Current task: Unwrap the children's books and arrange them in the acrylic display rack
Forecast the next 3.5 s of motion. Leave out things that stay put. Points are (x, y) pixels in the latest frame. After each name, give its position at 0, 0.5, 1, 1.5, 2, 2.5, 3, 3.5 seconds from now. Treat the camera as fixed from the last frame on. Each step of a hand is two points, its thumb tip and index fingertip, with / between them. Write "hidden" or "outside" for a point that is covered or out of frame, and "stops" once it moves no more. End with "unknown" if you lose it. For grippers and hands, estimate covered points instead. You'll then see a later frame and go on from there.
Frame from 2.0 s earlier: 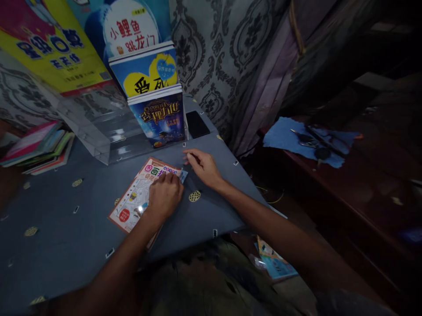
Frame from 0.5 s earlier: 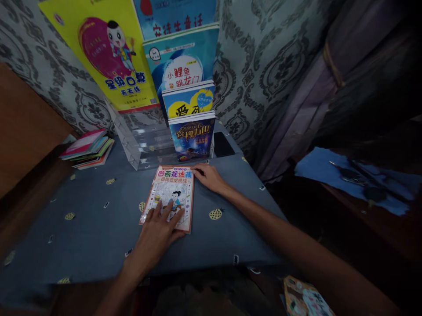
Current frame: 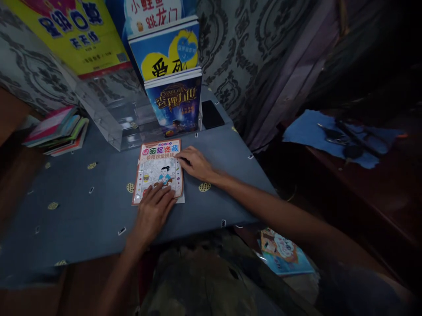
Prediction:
left hand: (173, 199)/(176, 193) (171, 201)/(178, 194) (173, 203)/(177, 196) (154, 188)/(160, 182) (151, 169)/(151, 159) (148, 163)/(149, 156) (144, 156)/(145, 151) (140, 155)/(143, 154)
right hand: (178, 159)/(173, 160) (178, 161)/(171, 162) (178, 161)/(173, 163) (166, 209)/(164, 181) (168, 202)/(164, 180) (170, 167)/(171, 151) (171, 159)/(173, 146) (172, 159)/(173, 144)

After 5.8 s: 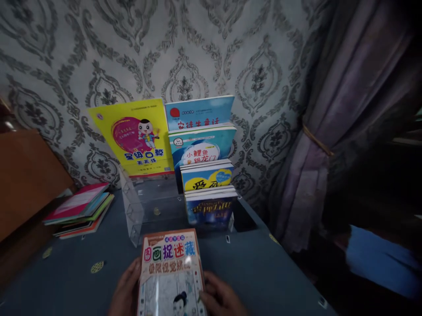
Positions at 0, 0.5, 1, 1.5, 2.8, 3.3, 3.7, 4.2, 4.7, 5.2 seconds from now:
orange-bordered white picture books: (171, 281) (156, 289) (157, 307) (155, 312) (142, 246) (124, 146) (137, 150) (137, 160) (141, 160) (142, 162)
left hand: (144, 263)/(147, 259) (95, 294)/(116, 270) outside/(114, 301) outside/(110, 308) (92, 276)/(92, 282) (58, 173)/(74, 166) unknown
right hand: (200, 292)/(186, 288) outside outside outside (168, 258)/(165, 262) (145, 164)/(147, 166) (155, 159)/(156, 160) (156, 166)/(156, 168) (160, 167)/(160, 169) (154, 174)/(155, 143)

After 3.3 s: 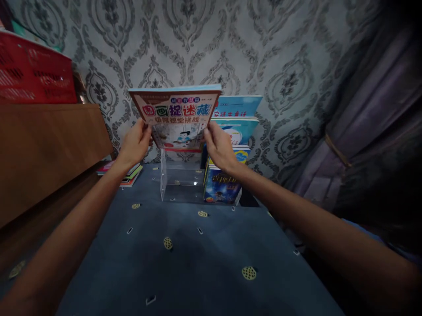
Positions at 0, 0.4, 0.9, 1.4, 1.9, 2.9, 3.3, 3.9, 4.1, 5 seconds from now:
orange-bordered white picture books: (178, 121) (182, 127) (178, 135) (179, 136) (179, 138) (182, 143) (182, 144) stops
pink book: (109, 167) (109, 167) (109, 167) (109, 167) (109, 167) (109, 167) (109, 167) (109, 167) (109, 167) (120, 165)
right hand: (202, 129)/(198, 134) (204, 130)/(201, 132) (197, 138)/(196, 141) (198, 141)/(197, 143) (194, 144)/(200, 122) (191, 164)/(186, 151) (193, 166)/(186, 154) (193, 168)/(187, 157) (193, 170)/(186, 159) (183, 225)/(177, 219)

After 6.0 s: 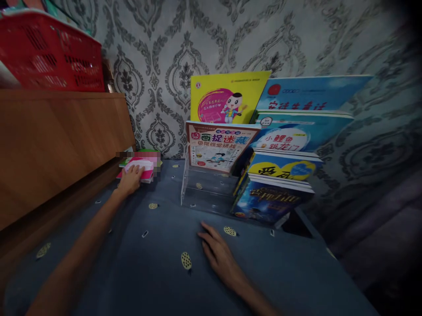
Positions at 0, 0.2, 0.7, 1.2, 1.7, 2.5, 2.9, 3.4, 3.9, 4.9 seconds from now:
pink book: (138, 169) (137, 171) (146, 203) (147, 211) (151, 225) (231, 291) outside outside (298, 297) outside
left hand: (138, 179)/(143, 169) (135, 182)/(143, 172) (152, 221)/(151, 216) (145, 197)/(142, 191) (150, 208)/(142, 200) (197, 261)/(187, 252) (231, 284)/(223, 275) (251, 282)/(252, 270) (253, 276)/(262, 268) (261, 286)/(265, 272)
right hand: (204, 243)/(196, 234) (203, 243)/(195, 234) (202, 243)/(194, 235) (201, 243)/(193, 235) (211, 244)/(202, 234) (280, 255)/(267, 243) (302, 261)/(284, 247) (258, 285)/(242, 257) (272, 290)/(257, 262) (280, 299)/(261, 268)

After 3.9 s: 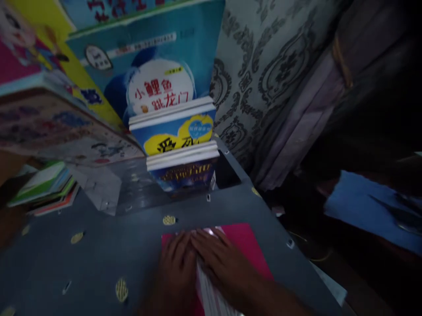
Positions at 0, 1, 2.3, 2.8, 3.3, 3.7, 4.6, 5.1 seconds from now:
left hand: (188, 257)/(196, 242) (193, 265)/(198, 246) (189, 267)/(189, 246) (188, 267)/(188, 247) (189, 268)/(186, 242) (189, 269)/(188, 242) outside/(199, 272) (179, 301)/(187, 273)
right hand: (204, 260)/(188, 241) (208, 270)/(192, 246) (229, 255)/(222, 229) (229, 255)/(223, 229) (199, 268)/(183, 244) (197, 270)/(189, 241) (228, 255)/(220, 228) (243, 275)/(242, 243)

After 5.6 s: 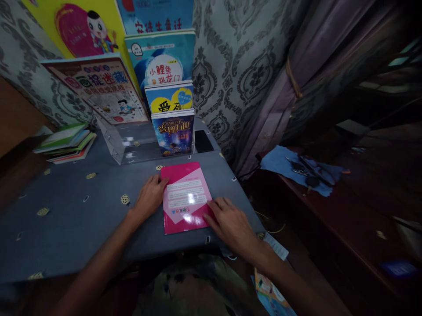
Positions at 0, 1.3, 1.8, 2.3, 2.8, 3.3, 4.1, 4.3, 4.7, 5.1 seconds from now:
left hand: (163, 185)/(168, 182) (167, 181)/(168, 173) (167, 182)/(168, 175) (167, 182)/(168, 174) (165, 179)/(167, 170) (168, 193)/(168, 181) (155, 242)/(165, 226) (169, 246)/(178, 227) (191, 247)/(198, 232) (204, 246)/(208, 233)
right hand: (206, 212)/(207, 209) (170, 178)/(163, 170) (179, 178)/(175, 168) (191, 173)/(187, 165) (193, 172)/(188, 168) (192, 177)/(189, 168) stops

